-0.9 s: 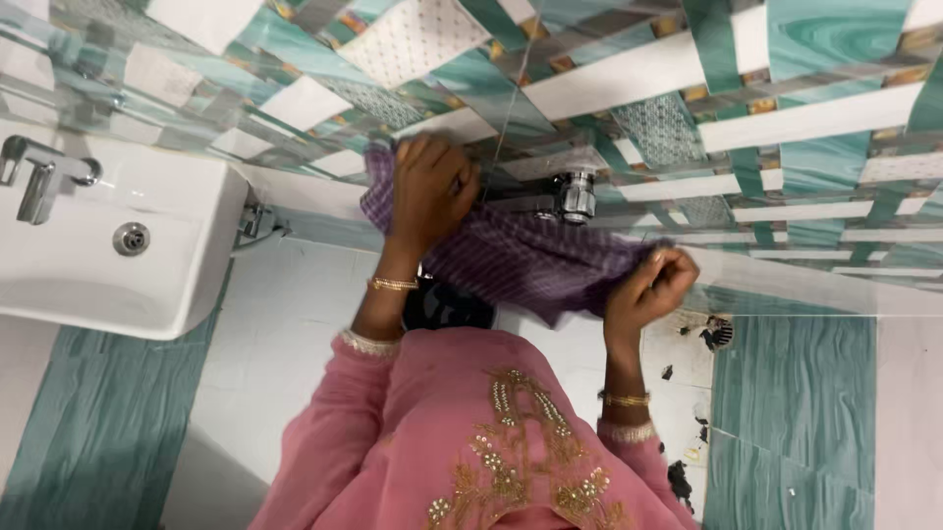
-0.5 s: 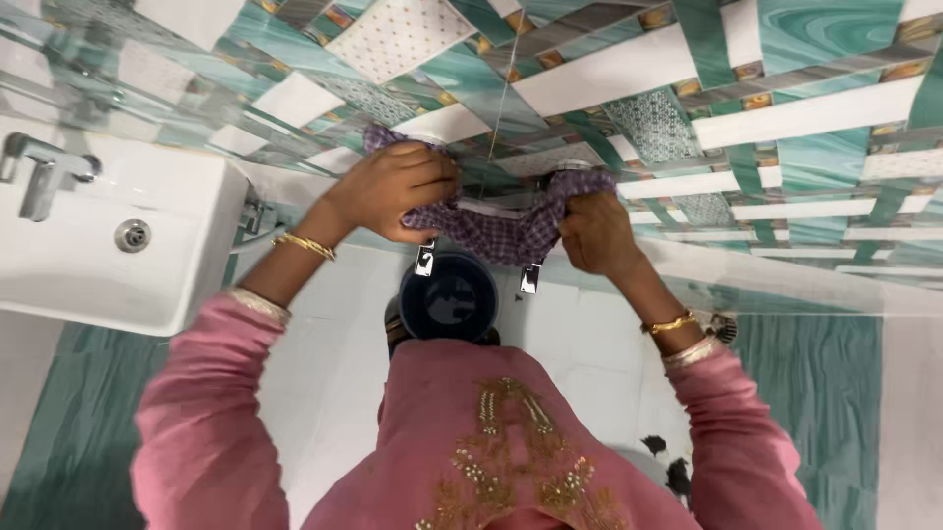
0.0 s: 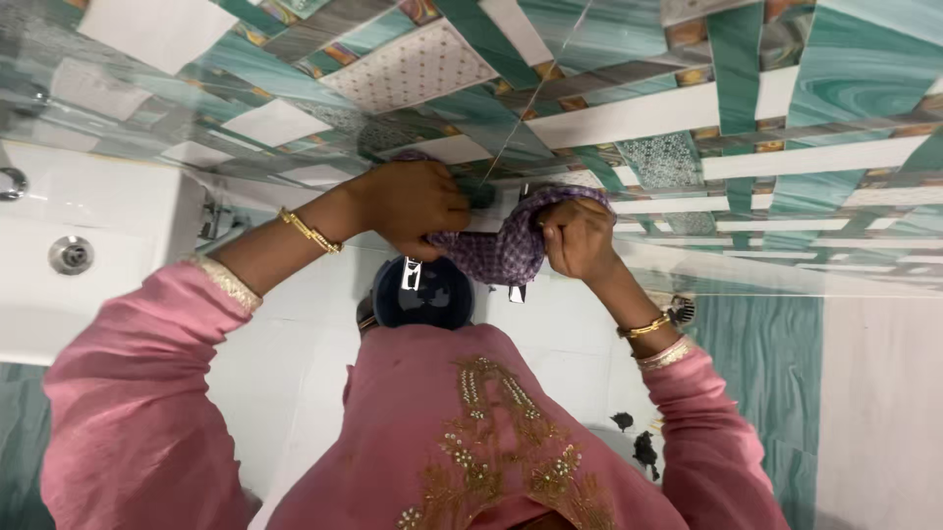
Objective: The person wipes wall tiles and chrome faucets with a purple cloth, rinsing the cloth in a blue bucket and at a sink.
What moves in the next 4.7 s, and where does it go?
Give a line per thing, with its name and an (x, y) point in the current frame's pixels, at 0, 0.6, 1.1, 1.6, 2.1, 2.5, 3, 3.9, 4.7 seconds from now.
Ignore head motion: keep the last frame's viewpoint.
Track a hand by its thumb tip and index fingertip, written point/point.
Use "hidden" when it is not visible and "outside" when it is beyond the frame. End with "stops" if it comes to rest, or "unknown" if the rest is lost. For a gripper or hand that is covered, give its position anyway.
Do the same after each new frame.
purple checkered cloth: (504, 246) (483, 213) (473, 215) (480, 247) (498, 227) (502, 249) (486, 221) (465, 219) (458, 242)
left hand: (436, 253)/(451, 224) (432, 195)/(415, 174) (419, 194)/(397, 171) (436, 241)/(423, 219) (482, 218)/(474, 208) (471, 247)/(450, 255) (408, 149)/(350, 117) (433, 145)/(368, 106) (404, 198)/(380, 208)
right hand: (547, 219)/(551, 222) (528, 201)/(543, 208) (523, 191)/(523, 190) (520, 201)/(528, 200) (510, 195)/(517, 194) (523, 191)/(530, 195) (580, 200)/(579, 210) (553, 211)/(559, 222) (517, 265)/(510, 244)

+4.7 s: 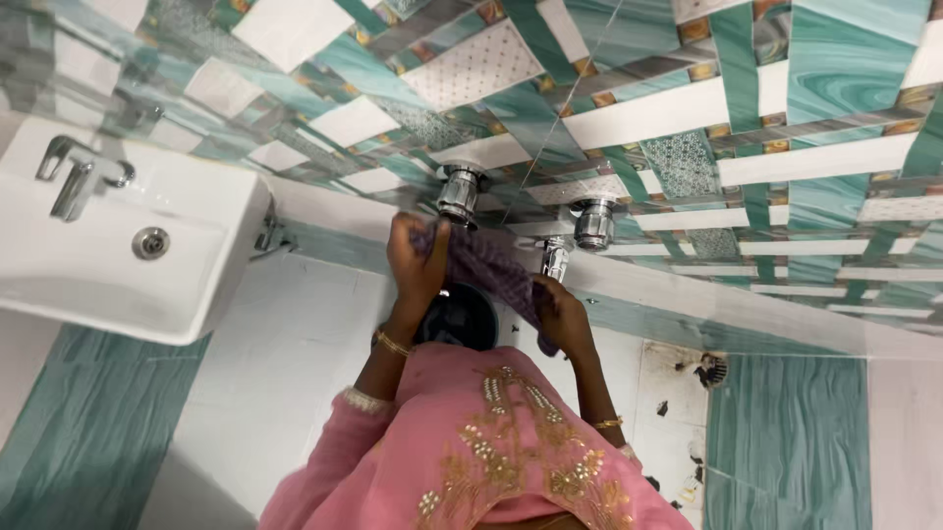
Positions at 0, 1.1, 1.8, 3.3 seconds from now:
purple checkered cloth: (489, 271) (569, 241) (554, 232) (542, 244)
left hand: (446, 225)/(424, 232) (535, 206)/(517, 226) (534, 235)/(509, 245) (568, 217)/(542, 216)
right hand: (543, 300)/(537, 280) (587, 251)/(629, 226) (567, 238)/(569, 227) (549, 221)/(552, 216)

